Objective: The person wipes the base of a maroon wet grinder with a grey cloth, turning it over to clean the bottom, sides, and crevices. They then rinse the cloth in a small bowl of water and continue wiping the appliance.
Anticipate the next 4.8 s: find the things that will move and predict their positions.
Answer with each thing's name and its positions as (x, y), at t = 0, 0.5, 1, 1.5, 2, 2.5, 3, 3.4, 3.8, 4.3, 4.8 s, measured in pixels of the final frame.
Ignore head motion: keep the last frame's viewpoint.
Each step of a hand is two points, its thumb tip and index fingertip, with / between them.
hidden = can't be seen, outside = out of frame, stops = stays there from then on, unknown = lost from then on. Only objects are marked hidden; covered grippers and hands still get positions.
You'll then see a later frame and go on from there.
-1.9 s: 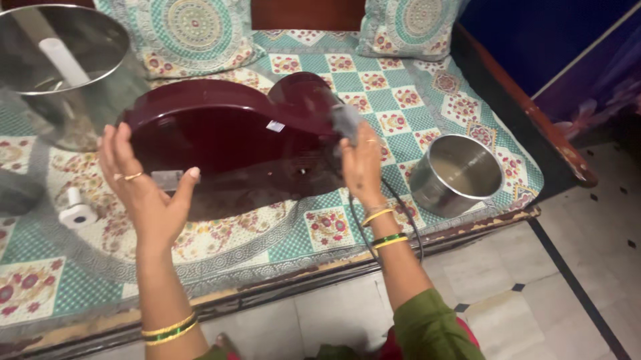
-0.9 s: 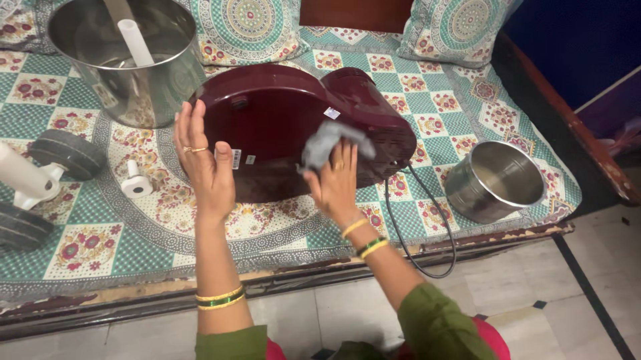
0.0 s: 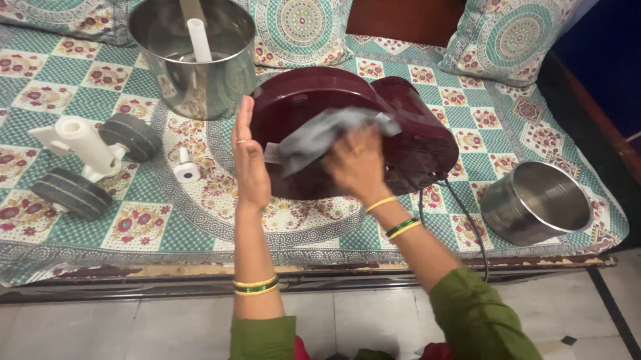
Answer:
grey cloth: (325, 133) (246, 103) (276, 98) (294, 127) (306, 101) (338, 97) (360, 120) (278, 160) (360, 180) (257, 148) (270, 83)
left hand: (246, 145)/(244, 98) (235, 146)/(225, 104) (243, 136)/(234, 103) (254, 138)/(235, 103) (259, 140)/(246, 109) (254, 141)/(250, 112) (244, 144)/(244, 108) (234, 148)/(245, 109) (236, 149)/(245, 110) (206, 146)/(227, 111) (165, 149)/(195, 113)
right hand: (324, 159)/(330, 136) (260, 116)/(256, 94) (264, 145)/(257, 110) (294, 164)/(316, 131) (288, 92)/(294, 70) (349, 106)/(357, 83) (347, 134)/(369, 101) (262, 188)/(243, 165) (371, 189)/(345, 171) (263, 176)/(234, 151) (230, 115)/(246, 95)

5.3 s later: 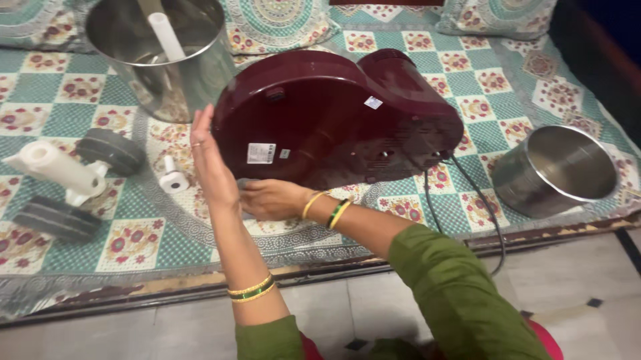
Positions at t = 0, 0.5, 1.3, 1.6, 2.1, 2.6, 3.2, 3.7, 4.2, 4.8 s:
grey cloth: (243, 185) (413, 178) (397, 162) (371, 162) (417, 155) (441, 150) (310, 133) (324, 128) (305, 108) (319, 60)
left hand: (198, 132)/(206, 107) (261, 125)/(209, 106) (260, 126)/(210, 111) (259, 128)/(210, 113) (261, 129)/(213, 113) (261, 128)/(211, 111) (224, 136)/(210, 106) (311, 129)/(298, 119) (342, 125)/(311, 97) (350, 95)/(331, 58)
right hand: (258, 210)/(246, 200) (418, 181)/(404, 168) (387, 173)/(396, 157) (353, 171)/(374, 163) (404, 170)/(420, 151) (411, 155)/(431, 141) (307, 165)/(302, 150) (345, 165)/(334, 129) (381, 64)/(368, 69) (402, 61)/(364, 64)

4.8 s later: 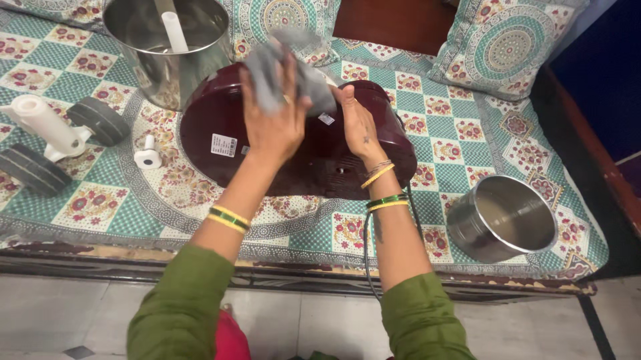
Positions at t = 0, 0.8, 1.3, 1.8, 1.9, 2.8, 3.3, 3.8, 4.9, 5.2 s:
grey cloth: (285, 75) (304, 107) (260, 71) (300, 73) (323, 83) (289, 61) (207, 67) hidden (319, 196) (324, 189)
left hand: (310, 110)/(296, 75) (320, 144)/(318, 116) (285, 90)/(260, 65) (320, 114)/(309, 81) (334, 135)/(332, 106) (295, 125)/(273, 69) (254, 122)/(220, 75) (232, 165)/(209, 175) (367, 208)/(333, 185) (311, 181)/(314, 155)
right hand: (351, 87)/(330, 86) (353, 93)/(334, 92) (350, 90)/(346, 66) (381, 79)/(351, 66) (382, 79)/(349, 67) (343, 93)/(331, 84) (331, 99)/(327, 86) (333, 97)/(329, 85) (328, 104)/(327, 85) (333, 173)/(338, 143)

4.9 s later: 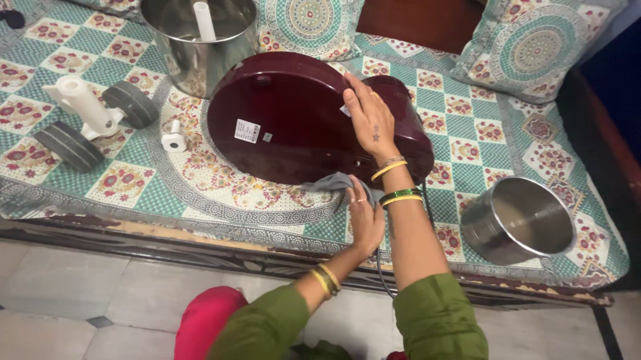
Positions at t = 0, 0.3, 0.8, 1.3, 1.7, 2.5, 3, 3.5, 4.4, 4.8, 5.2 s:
grey cloth: (333, 186) (338, 176) (358, 119) (394, 161) (332, 135) (414, 139) (358, 129) (375, 134) (385, 117) (380, 100) (421, 178)
left hand: (379, 201)/(346, 176) (326, 166)/(331, 142) (272, 139)/(267, 122) (273, 147)/(250, 128) (285, 150)/(251, 126) (330, 55)/(313, 46) (323, 85)/(307, 85) (327, 135)/(309, 129) (330, 137)/(315, 130) (328, 151)/(315, 143) (332, 151)/(312, 144)
right hand: (348, 92)/(348, 75) (348, 159)/(355, 131) (340, 131)/(365, 115) (368, 170)/(394, 153) (300, 157)/(324, 133) (424, 126)/(423, 121) (366, 119)/(364, 103) (398, 159)/(390, 139) (391, 125)/(390, 99) (388, 136)/(383, 110) (414, 188)/(424, 167)

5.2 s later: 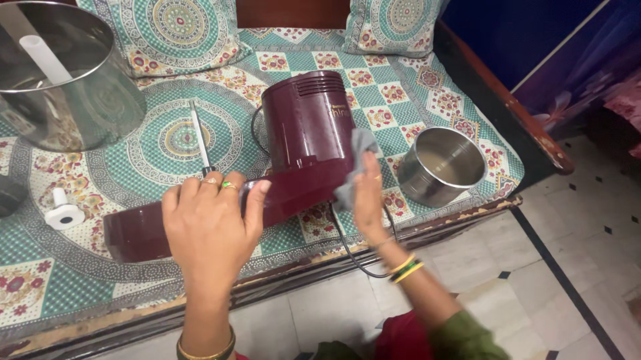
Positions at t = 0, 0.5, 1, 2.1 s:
grey cloth: (357, 165) (305, 155) (228, 172) (221, 94)
left hand: (265, 182)/(238, 180) (264, 202)/(207, 131) (223, 202)/(166, 134) (175, 100)/(140, 62)
right hand: (354, 178)/(355, 153) (324, 193)/(320, 160) (245, 203)/(239, 169) (247, 122)/(248, 93)

